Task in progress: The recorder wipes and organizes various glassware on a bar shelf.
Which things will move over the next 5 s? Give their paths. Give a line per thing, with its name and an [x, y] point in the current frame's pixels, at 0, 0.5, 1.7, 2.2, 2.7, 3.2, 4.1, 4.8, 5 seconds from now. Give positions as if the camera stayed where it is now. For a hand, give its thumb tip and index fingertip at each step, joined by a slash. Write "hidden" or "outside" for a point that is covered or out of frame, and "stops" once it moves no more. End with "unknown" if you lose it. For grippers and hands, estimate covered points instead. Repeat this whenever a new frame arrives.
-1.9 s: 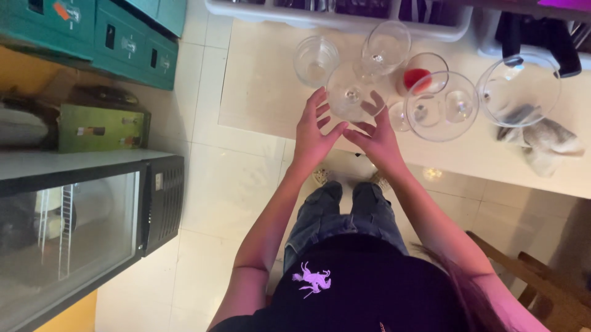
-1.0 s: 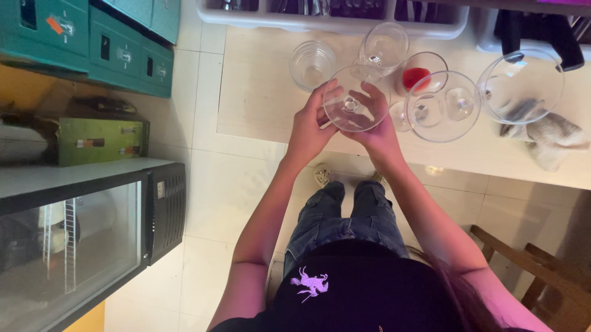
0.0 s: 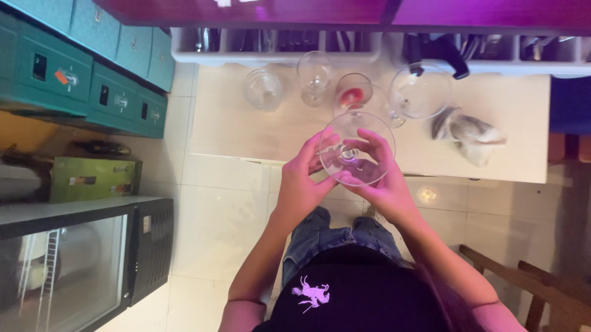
clear martini glass: [354, 151] [442, 149] [588, 75] outside outside outside outside outside outside
left hand: [345, 174]/[328, 128] [430, 174]/[416, 122] [548, 118]/[561, 14] [525, 10]/outside outside outside outside outside outside
right hand: [343, 180]/[359, 131] [429, 181]/[448, 127] [546, 132]/outside [533, 25]/outside outside outside outside outside outside

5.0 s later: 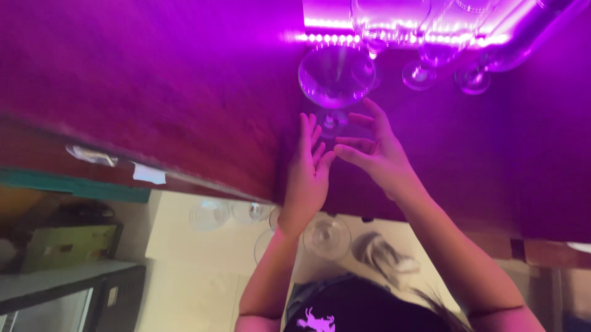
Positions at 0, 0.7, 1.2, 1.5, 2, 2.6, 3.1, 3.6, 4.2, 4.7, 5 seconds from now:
clear margarita glass: [270, 249] [270, 249] [270, 249] [270, 249] [270, 249] [270, 249] [270, 249] [282, 270] [283, 276] [294, 304] [326, 322]
left hand: [332, 151]/[299, 111] [339, 268]/[328, 233] [313, 301]/[303, 276] [294, 312]/[282, 290] [246, 310]/[236, 290] [256, 311]/[257, 280] [271, 299]/[266, 259] [284, 291]/[264, 245] [285, 293]/[270, 250] [292, 324]/[277, 271] outside/[299, 277]
right hand: [341, 148]/[366, 98] [343, 273]/[357, 216] [326, 305]/[328, 249] [315, 314]/[313, 257] outside/[268, 286] outside/[271, 295] outside/[306, 313] [280, 305]/[309, 265] [280, 303]/[299, 263] outside/[312, 282] outside/[341, 294]

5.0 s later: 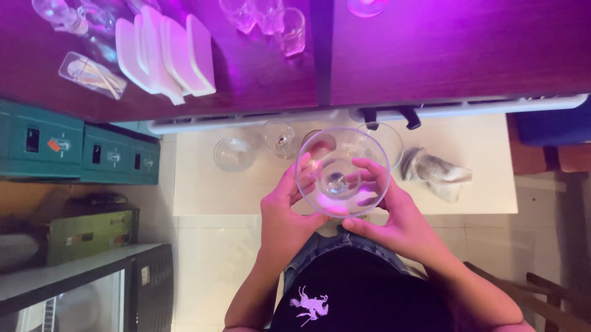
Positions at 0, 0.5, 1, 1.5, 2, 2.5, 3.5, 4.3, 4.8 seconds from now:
clear margarita glass: [341, 176] [412, 146] [398, 62] outside outside outside outside outside outside
left hand: [340, 210]/[306, 153] [374, 186]/[334, 120] [367, 134]/[333, 50] [398, 65]/outside outside outside outside outside [379, 37]/outside
right hand: [344, 224]/[354, 160] [361, 213]/[399, 124] [341, 157]/[410, 65] [378, 83]/outside [399, 20]/outside outside outside outside [394, 49]/outside

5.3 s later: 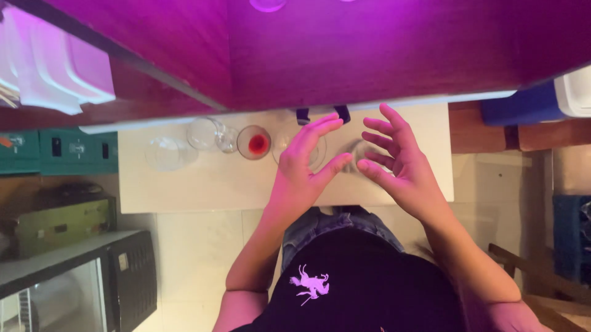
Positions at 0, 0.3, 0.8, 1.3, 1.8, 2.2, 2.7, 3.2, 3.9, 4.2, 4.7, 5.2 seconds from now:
clear margarita glass: [300, 148] [300, 148] [300, 148] [300, 148] [300, 148] [307, 145] [320, 145] [327, 149] [341, 156] [353, 141] [401, 70] [420, 35]
left hand: [350, 157]/[337, 119] [345, 185]/[334, 155] [322, 184]/[310, 159] [279, 183]/[254, 164] [304, 173]/[281, 154] [306, 173]/[283, 150] [308, 164]/[295, 139] [312, 167]/[302, 142] [321, 180]/[309, 145] [333, 169]/[317, 129] [390, 96]/[384, 27] [416, 42]/outside
right hand: [361, 164]/[383, 105] [353, 195]/[371, 144] [340, 195]/[351, 146] [328, 181]/[334, 141] [319, 173]/[326, 137] [309, 177]/[313, 134] [309, 167]/[318, 130] [314, 173]/[324, 133] [326, 188]/[337, 132] [335, 180]/[353, 110] [389, 112]/[426, 14] [427, 51]/outside

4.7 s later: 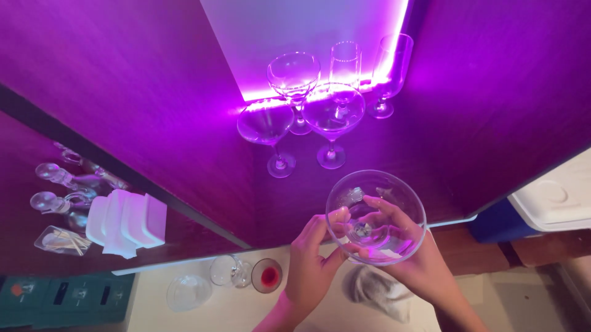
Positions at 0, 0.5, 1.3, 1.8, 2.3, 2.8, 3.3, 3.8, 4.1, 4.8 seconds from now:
clear margarita glass: [372, 220] [383, 194] [386, 167] [386, 153] [385, 146] [395, 129] [395, 129] hidden hidden hidden
left hand: [358, 246]/[345, 210] [369, 211]/[362, 181] [371, 172]/[364, 145] [372, 159]/[369, 130] [377, 162]/[362, 132] [375, 201]/[358, 169] [356, 265]/[337, 229] [347, 318]/[329, 282] [333, 330]/[315, 299] outside/[262, 327]
right hand: [360, 256]/[369, 199] [377, 216]/[381, 172] [379, 176]/[389, 141] [379, 162]/[397, 131] [382, 165]/[404, 132] [388, 203]/[405, 157] [366, 269]/[376, 212] [362, 315]/[364, 264] [351, 325]/[348, 277] outside/[292, 293]

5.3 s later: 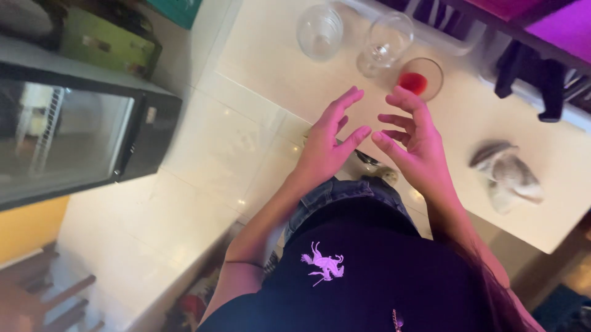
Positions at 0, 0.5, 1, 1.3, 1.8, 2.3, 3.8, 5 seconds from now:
clear ribbed tumbler: [320, 32] [320, 32] [320, 32] [320, 32] [320, 32] [323, 63] [320, 86] [515, 227]
left hand: [367, 130]/[358, 91] [330, 118]/[328, 83] [315, 105]/[315, 75] [313, 105]/[315, 70] [309, 97]/[312, 44] [314, 91]/[321, 39] [303, 111]/[331, 43] [461, 234]/[506, 172]
right hand: [375, 137]/[397, 91] [344, 129]/[366, 92] [337, 131]/[362, 100] [323, 120]/[357, 95] [314, 106]/[358, 86] [312, 92]/[345, 64] [299, 107]/[346, 80] [450, 225]/[512, 205]

